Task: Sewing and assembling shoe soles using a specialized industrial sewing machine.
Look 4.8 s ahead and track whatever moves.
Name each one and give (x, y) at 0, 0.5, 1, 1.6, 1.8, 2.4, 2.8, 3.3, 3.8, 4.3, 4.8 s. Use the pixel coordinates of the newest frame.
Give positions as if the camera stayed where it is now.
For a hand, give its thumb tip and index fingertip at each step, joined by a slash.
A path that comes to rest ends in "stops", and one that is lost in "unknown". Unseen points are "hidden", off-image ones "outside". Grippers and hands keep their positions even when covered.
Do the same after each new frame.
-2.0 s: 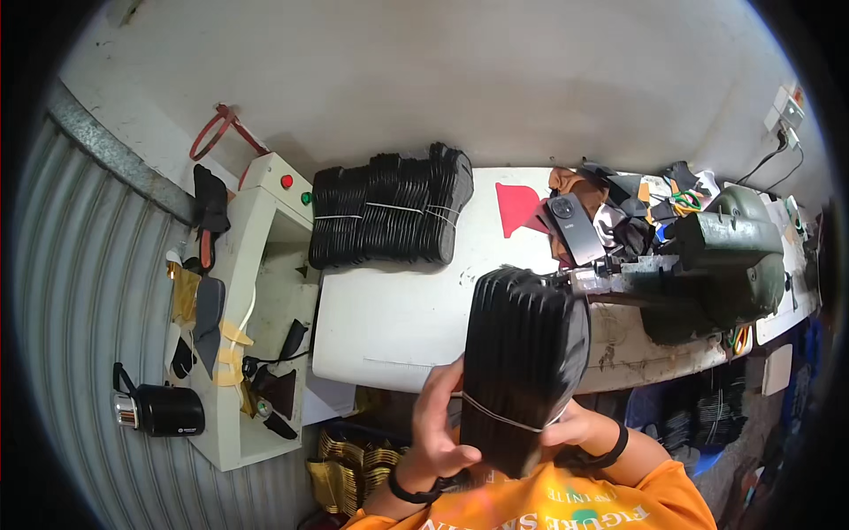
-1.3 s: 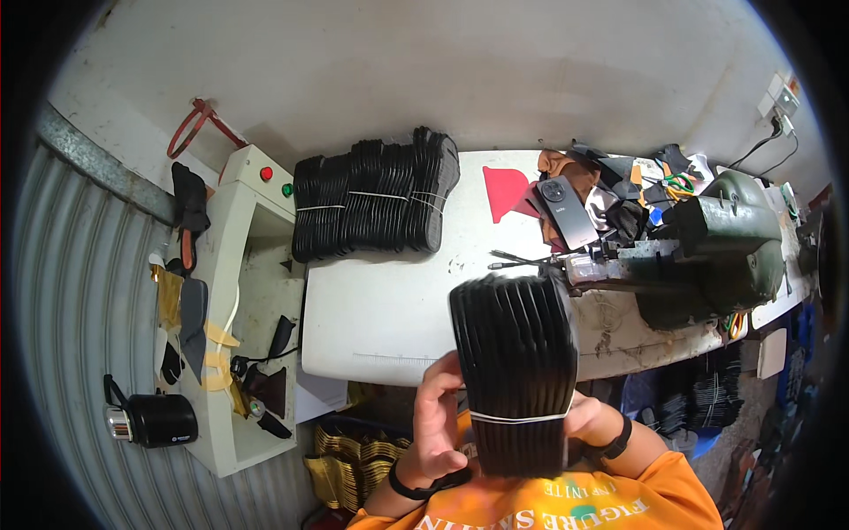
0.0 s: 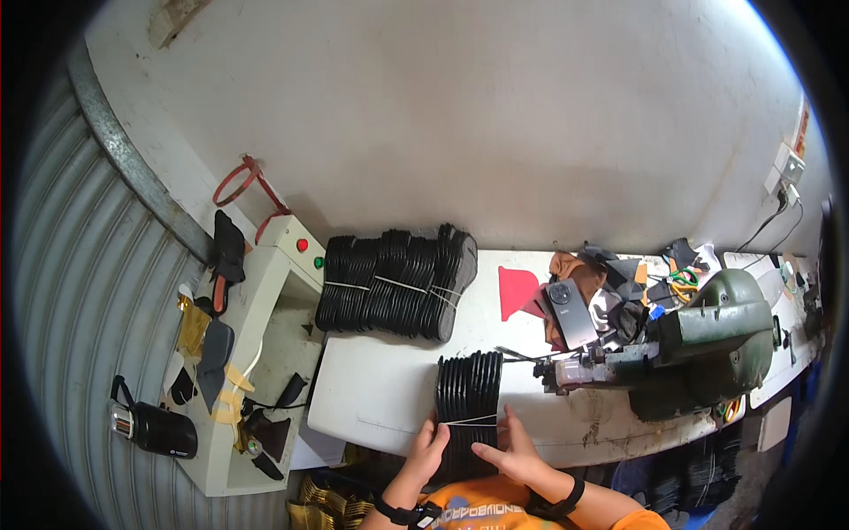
banded bundle of black soles: (468, 411) (433, 401) (466, 329) (503, 272) (494, 265) (483, 265) (489, 276) stops
stack of gray-trimmed soles: hidden hidden hidden hidden hidden (650, 520) (650, 520) (639, 526) (639, 524) (620, 518) (443, 416)
left hand: (445, 425)/(444, 408) (410, 445)/(435, 427) (467, 383)/(425, 321) (499, 315)/(475, 280) (499, 304)/(470, 275) (470, 294)/(457, 273) (461, 390)/(456, 359) (451, 396)/(448, 369) (448, 402)/(446, 379) (568, 528)/(607, 479) (455, 480)/(462, 430)
right hand: (473, 445)/(503, 413) (457, 462)/(458, 410) (558, 439)/(560, 431) (569, 430)/(571, 429) (565, 431)/(570, 423) (551, 427)/(558, 424) (619, 500)/(617, 501) outside (644, 518)/(659, 513) outside/(660, 497) (482, 494)/(470, 481)

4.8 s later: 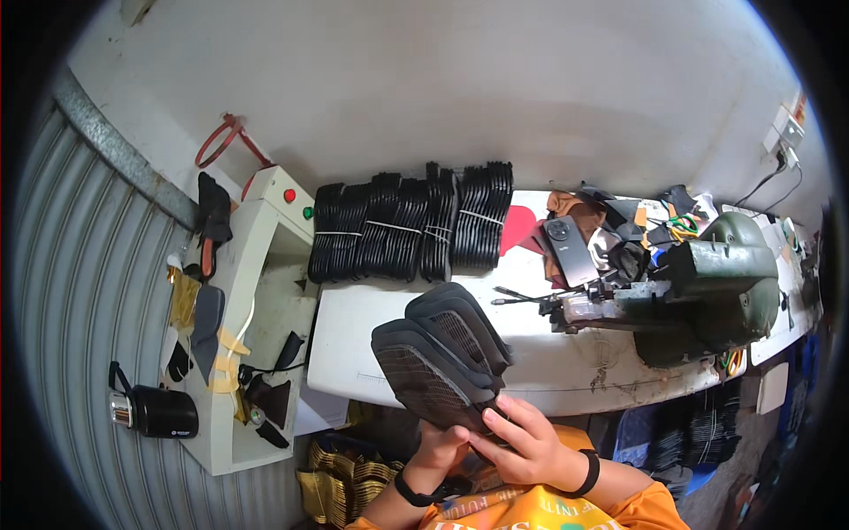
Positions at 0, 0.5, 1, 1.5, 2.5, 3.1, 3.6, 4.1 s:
stack of gray-trimmed soles: (444, 364) (434, 366) (386, 344) stops
left hand: (463, 434)/(466, 379) (427, 382)/(440, 359) (369, 337)/(332, 340) (391, 284)/(387, 272) (506, 313)/(506, 310) (460, 300)/(467, 296) (446, 280)/(461, 279) (455, 287)/(456, 282)
right hand: (492, 448)/(478, 434) (509, 442)/(502, 432) (612, 351)/(603, 333) (447, 448)/(451, 397) (469, 422)/(469, 412) (464, 429)/(472, 418) (451, 443)/(463, 425) (451, 455)/(460, 428)

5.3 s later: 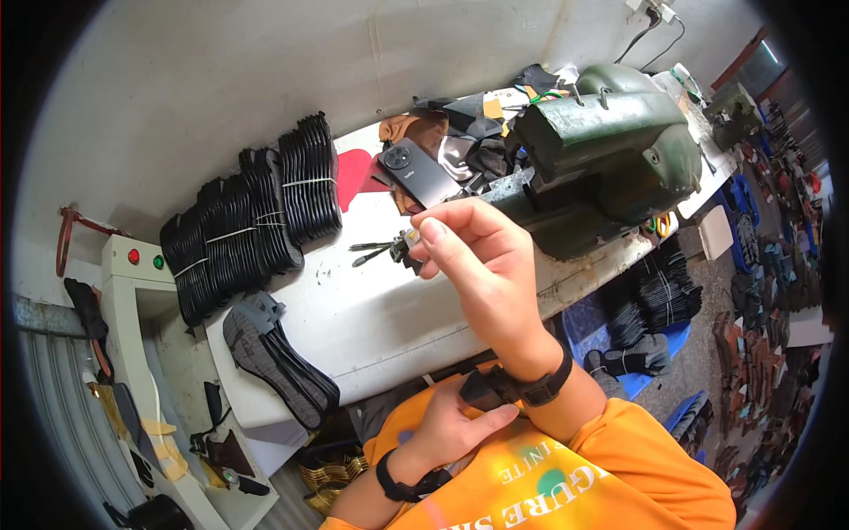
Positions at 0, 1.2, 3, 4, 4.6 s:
gray patterned shoe sole: hidden (254, 352) (375, 364) (383, 359) (402, 354)
left hand: (513, 413)/(513, 380) (291, 386)/(258, 389) (264, 362)/(308, 284) (259, 355)/(307, 278) unknown
right hand: (421, 230)/(418, 224) (492, 294)/(494, 291) (437, 422)/(432, 352) (443, 407)/(448, 349) (444, 414)/(448, 354)

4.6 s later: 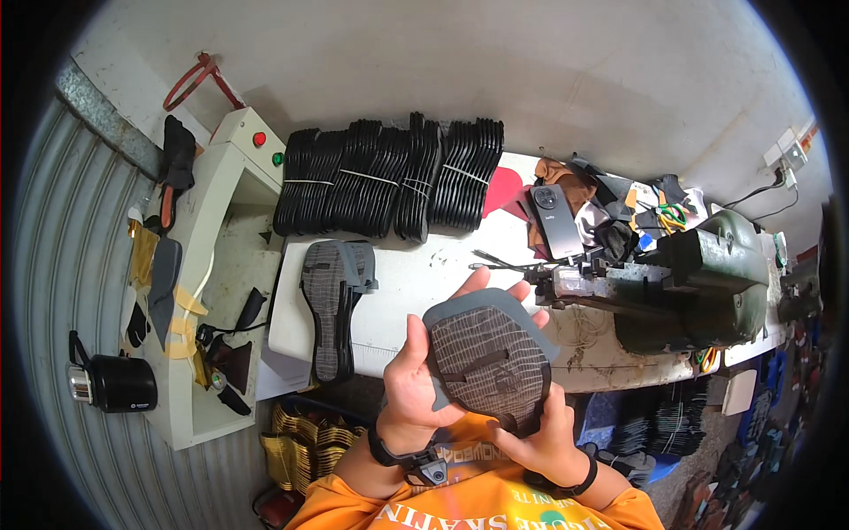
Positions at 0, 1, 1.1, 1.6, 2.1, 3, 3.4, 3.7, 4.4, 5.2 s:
gray patterned shoe sole: (491, 360) (495, 353) (500, 361) (506, 371) (513, 368) (538, 348) (535, 334) (540, 291) (540, 282) (525, 283)
right hand: (494, 427)/(531, 378) (535, 391)/(529, 368) (566, 354)/(537, 335) (554, 371)/(537, 373) (540, 383)/(522, 353) (551, 392)/(548, 358) (579, 371)/(556, 332) (567, 351)/(560, 362) (560, 346)/(551, 353) (564, 306)/(559, 332)

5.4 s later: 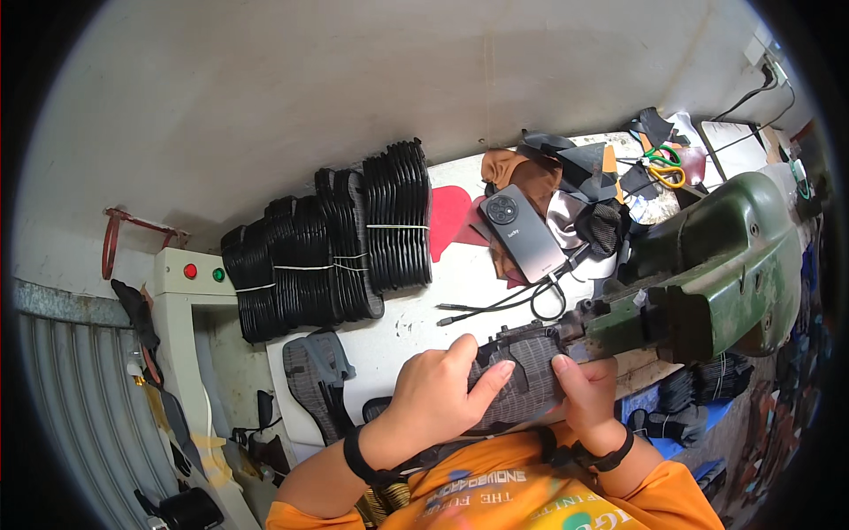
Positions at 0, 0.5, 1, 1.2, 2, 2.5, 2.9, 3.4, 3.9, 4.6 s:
gray patterned shoe sole: (499, 384) (519, 396) (527, 374) (529, 367) (509, 488) (570, 363) (576, 361) (584, 367) stops
gray patterned shoe sole: hidden hidden hidden hidden (300, 420) (300, 420) (300, 420) (315, 388) (313, 390) (389, 423)
left hand: (508, 366)/(469, 369) (516, 371)/(505, 394) (506, 345)/(507, 382) (505, 331)/(508, 369) (490, 501)/(465, 480) (384, 452)/(366, 453) (379, 456)/(362, 463) (352, 415)/(323, 408) (357, 413)/(319, 411) (436, 447)/(406, 429)
right hand: (552, 357)/(548, 387) (558, 353)/(562, 392) (558, 361)/(563, 389) (562, 347)/(564, 379) (546, 524)/(503, 492) (567, 416)/(593, 367) (597, 390)/(594, 367) (595, 421)/(593, 421) (559, 432)/(550, 432) (506, 457)/(492, 430)

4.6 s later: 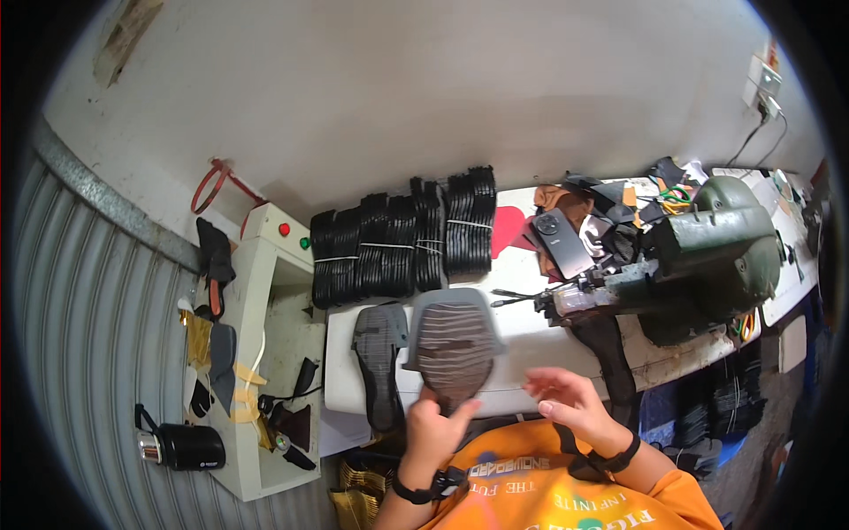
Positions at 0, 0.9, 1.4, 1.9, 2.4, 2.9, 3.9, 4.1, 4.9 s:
gray patterned shoe sole: (452, 350) (544, 392) (528, 378) (526, 376) (542, 339) (547, 301) (549, 262) (543, 265) (540, 292)
left hand: (478, 402)/(454, 383) (505, 394)/(545, 377) (529, 392)/(538, 368) (526, 391)/(529, 364) (542, 378)/(542, 352) (553, 334)/(550, 284) (554, 296)/(552, 270) (548, 294)/(544, 270) (547, 313)/(519, 314)
right hand: (542, 405)/(530, 381) (569, 399)/(559, 367) (537, 413)/(530, 382) (559, 380)/(540, 375) (566, 382)/(550, 371) (583, 359)/(568, 356) (574, 336)/(571, 351) (573, 328)/(574, 353) (584, 319)/(583, 347)

